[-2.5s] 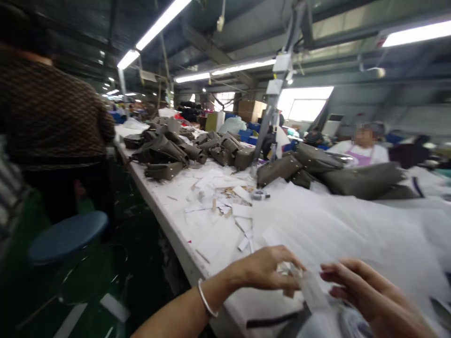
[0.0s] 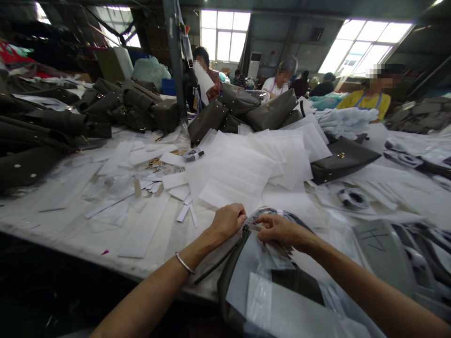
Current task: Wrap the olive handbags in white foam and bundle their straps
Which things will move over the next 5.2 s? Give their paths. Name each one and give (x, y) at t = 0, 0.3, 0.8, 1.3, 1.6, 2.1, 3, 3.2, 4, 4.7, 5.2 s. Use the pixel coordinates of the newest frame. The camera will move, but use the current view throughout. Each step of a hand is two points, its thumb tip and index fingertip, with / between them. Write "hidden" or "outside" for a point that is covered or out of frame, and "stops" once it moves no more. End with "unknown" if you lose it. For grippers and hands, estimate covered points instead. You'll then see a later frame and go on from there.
bunch of hang tags on a string: (278, 252) (275, 247) (267, 238) (294, 233) (279, 231) (272, 225) (282, 234) (276, 231) (242, 225) (248, 227) (243, 225)
left hand: (245, 217)/(245, 219) (245, 218)/(243, 221) (243, 212)/(239, 215) (249, 220)/(247, 219) (264, 236)/(259, 211) (240, 204)/(243, 209) (246, 221)/(250, 217) (251, 231)/(257, 223) (241, 207)/(238, 213) (247, 217)/(247, 223) (241, 209)/(242, 216)
right hand: (257, 239)/(252, 229) (260, 236)/(257, 226) (273, 232)/(263, 220) (291, 220)/(278, 210) (279, 211)/(265, 209) (269, 213)/(265, 211) (281, 202)/(263, 214) (271, 201)/(256, 215) (284, 201)/(275, 197) (255, 193)/(255, 190) (251, 225)/(249, 217)

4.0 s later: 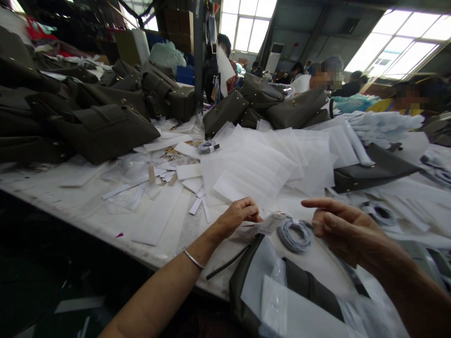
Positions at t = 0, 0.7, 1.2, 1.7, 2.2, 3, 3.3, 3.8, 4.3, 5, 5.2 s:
bunch of hang tags on a string: (262, 227) (267, 230) (261, 226) (259, 225) (264, 217) (268, 223) (261, 221) (249, 224) (255, 220) (257, 218) (255, 222)
left hand: (261, 208)/(256, 213) (269, 220)/(267, 225) (263, 210)/(261, 217) (264, 208)/(259, 213) (261, 207)/(257, 212) (248, 195)/(246, 200) (251, 197)/(249, 202) (251, 194)/(248, 201) (256, 197)/(253, 205) stops
right hand: (319, 210)/(302, 203) (278, 195)/(276, 191) (268, 228)/(265, 218) (271, 219)/(277, 224) (277, 190)/(279, 194) (289, 222)/(292, 224) (280, 219)/(281, 218) (261, 219)/(258, 212) (272, 211)/(276, 215) (283, 204)/(285, 209) (284, 209)/(285, 210)

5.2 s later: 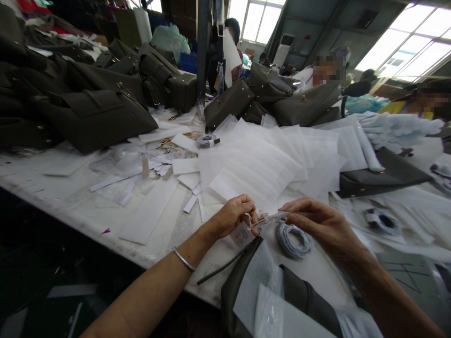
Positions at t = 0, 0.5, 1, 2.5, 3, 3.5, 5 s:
bunch of hang tags on a string: (254, 228) (256, 238) (256, 239) (298, 237) (292, 270) (351, 298) (342, 300)
left hand: (257, 203)/(252, 209) (257, 205)/(253, 211) (256, 203)/(252, 209) (259, 215)/(253, 217) (261, 222)/(253, 225) (176, 164)/(180, 158) unknown
right hand: (289, 216)/(288, 216) (277, 225)/(273, 223) (264, 220)/(265, 222) (324, 222)/(317, 223) (338, 235)/(325, 226) (374, 269)/(356, 254) (366, 297)/(345, 271)

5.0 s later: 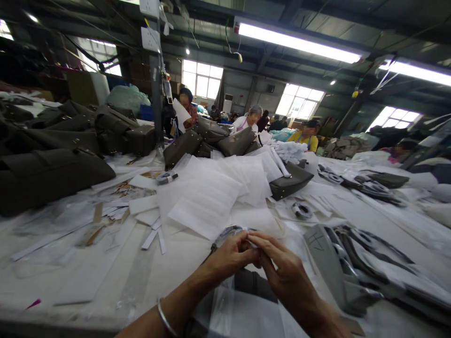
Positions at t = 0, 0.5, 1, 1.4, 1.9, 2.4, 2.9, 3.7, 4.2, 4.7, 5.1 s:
olive handbag wrapped in white foam: (243, 300) (243, 300) (243, 300) (243, 300) (243, 300) (243, 300) (243, 300) (243, 300) (243, 300) (244, 307) (236, 311)
bunch of hang tags on a string: (250, 258) (253, 252) (259, 255) (283, 266) (286, 273) (278, 267) (273, 288) (245, 282) (213, 248) (221, 245) (219, 247)
right hand: (262, 250)/(248, 238) (264, 250)/(252, 241) (284, 250)/(276, 256) (289, 262)/(281, 262) (319, 260)/(306, 257) (320, 255)/(306, 267) (317, 251)/(314, 262) (294, 246)/(291, 258) (249, 240)/(258, 251) (219, 249)/(225, 252) (217, 245)/(222, 248)

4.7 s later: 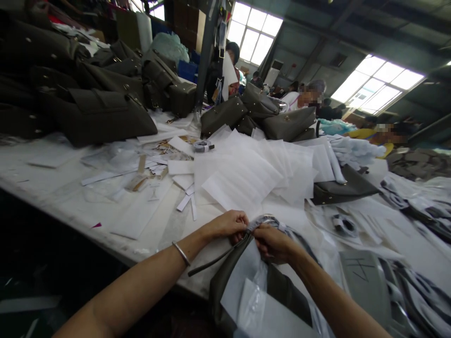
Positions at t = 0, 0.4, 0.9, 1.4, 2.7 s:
bunch of hang tags on a string: (250, 232) (250, 233) (257, 237) (267, 235) (247, 222)
left hand: (245, 227)/(247, 227) (247, 227)/(246, 228) (244, 219)/(243, 223) (250, 216)/(246, 217) (249, 219)/(248, 210)
right hand: (249, 235)/(255, 241) (250, 233)/(253, 236) (258, 246)/(250, 236) (269, 237)/(277, 245) (248, 212)/(248, 217)

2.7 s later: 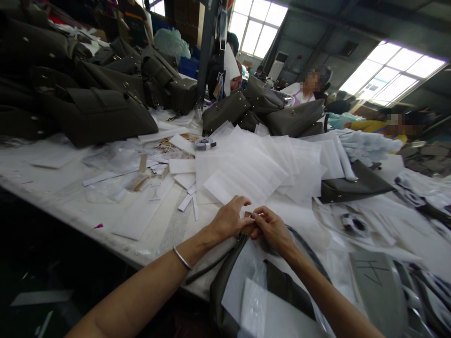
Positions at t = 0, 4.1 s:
olive handbag wrapped in white foam: (266, 295) (283, 319)
bunch of hang tags on a string: (250, 222) (236, 236)
left hand: (253, 219)/(252, 210) outside
right hand: (252, 212)/(252, 217) outside

